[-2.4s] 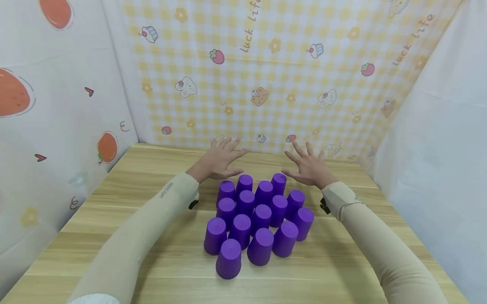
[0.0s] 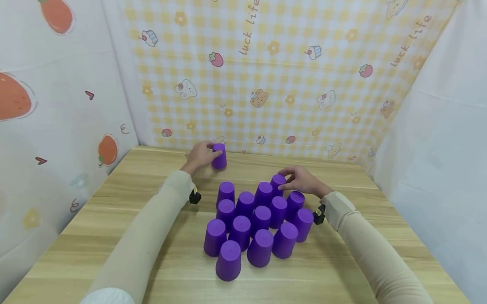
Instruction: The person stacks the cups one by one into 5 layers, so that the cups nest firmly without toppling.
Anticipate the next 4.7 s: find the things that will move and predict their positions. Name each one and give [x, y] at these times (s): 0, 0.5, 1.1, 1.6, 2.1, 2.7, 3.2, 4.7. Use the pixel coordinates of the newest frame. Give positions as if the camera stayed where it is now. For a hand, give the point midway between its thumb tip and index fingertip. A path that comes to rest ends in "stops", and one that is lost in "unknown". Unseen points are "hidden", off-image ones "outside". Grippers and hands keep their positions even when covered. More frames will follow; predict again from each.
purple plastic cup: [278, 185] [278, 185] [269, 169] [257, 160] [246, 157] [238, 158] stops
left hand: [215, 147] [213, 150] [212, 153] [209, 155] [210, 156] [206, 161] [208, 161] [220, 173]
right hand: [275, 182] [276, 183] [268, 163] [255, 153] [245, 150] [237, 152] [235, 154] [257, 165]

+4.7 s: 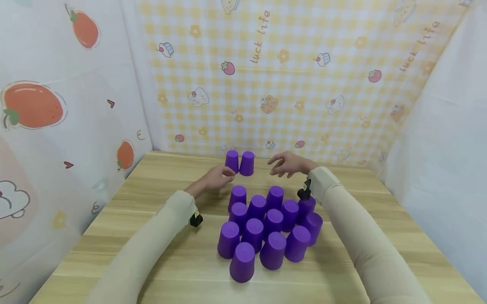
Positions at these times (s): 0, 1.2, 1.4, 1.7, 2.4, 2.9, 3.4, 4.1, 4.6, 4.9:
purple plastic cup: [237, 196] [237, 195] [235, 195] [232, 191] [224, 176] [219, 169] [216, 164] stops
purple plastic cup: [275, 198] [273, 195] [272, 189] [273, 178] [275, 171] [269, 167] [264, 165] [265, 166] stops
left hand: [231, 176] [235, 198] [233, 196] [231, 186] [223, 169] [216, 162] [212, 160] [212, 159] [215, 159] [216, 159]
right hand: [267, 169] [272, 188] [272, 180] [272, 170] [275, 163] [268, 159] stops

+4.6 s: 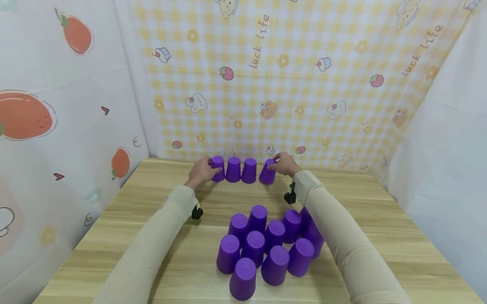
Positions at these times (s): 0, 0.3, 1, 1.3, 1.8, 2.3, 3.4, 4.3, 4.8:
purple plastic cup: [238, 226] [238, 226] [238, 226] [238, 226] [238, 226] [238, 226] [238, 226] [234, 218] [233, 210]
left hand: [213, 165] [215, 165] [214, 168] [214, 169] [214, 169] [216, 173] [241, 218] [237, 212] [234, 204]
right hand: [268, 164] [269, 164] [267, 165] [267, 165] [271, 166] [273, 171] [294, 201] [309, 213] [308, 210]

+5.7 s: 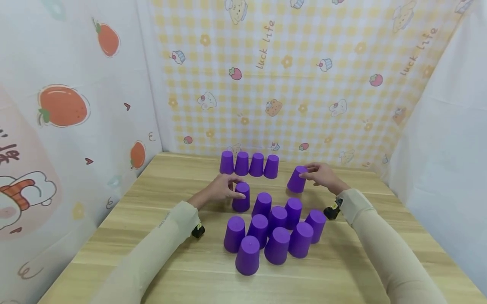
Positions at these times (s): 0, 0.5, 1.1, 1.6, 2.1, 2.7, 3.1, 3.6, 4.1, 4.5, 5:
purple plastic cup: [298, 180] [292, 175] [291, 171] [288, 170] [287, 169] stops
right hand: [300, 171] [295, 167] [292, 164] [289, 163] [288, 162] [288, 163] [294, 167] [293, 170] [290, 184] [292, 195] [295, 204]

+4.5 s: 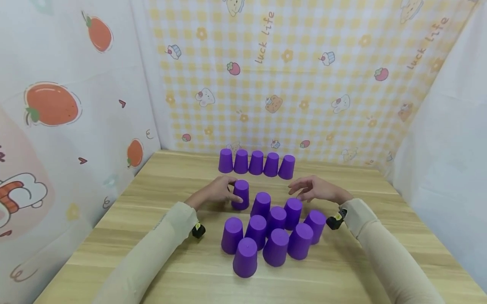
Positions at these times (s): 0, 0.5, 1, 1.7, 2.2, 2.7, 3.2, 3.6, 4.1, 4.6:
purple plastic cup: [240, 195] [239, 191] [236, 179] [235, 152] [235, 141] [234, 142] [233, 140] stops
purple plastic cup: [292, 213] [292, 213] [292, 213] [292, 212] [291, 211] [290, 198] [289, 181] [290, 178] [290, 174] [291, 170]
left hand: [240, 195] [239, 192] [235, 175] [233, 151] [234, 140] [232, 141] [231, 141] [228, 141] [232, 148] [254, 183]
right hand: [292, 195] [295, 204] [294, 209] [291, 215] [291, 213] [291, 200] [291, 182] [291, 178] [290, 174] [292, 170]

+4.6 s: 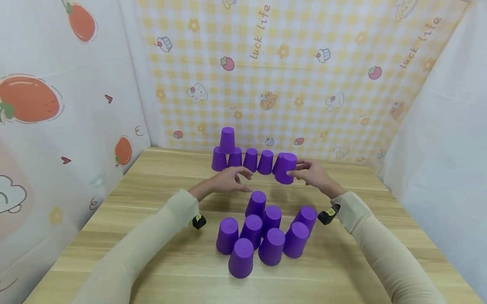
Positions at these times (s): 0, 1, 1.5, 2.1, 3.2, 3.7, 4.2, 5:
purple plastic cup: [286, 169] [285, 163] [286, 161] [282, 155] [267, 143] [263, 143] stops
purple plastic cup: [256, 203] [257, 198] [252, 168] [246, 146] [247, 140] stops
left hand: [250, 183] [257, 192] [252, 162] [244, 139] [245, 134] [244, 135] [245, 137] [245, 147]
right hand: [288, 169] [286, 163] [287, 161] [282, 155] [266, 144] [262, 143] [262, 143] [270, 153]

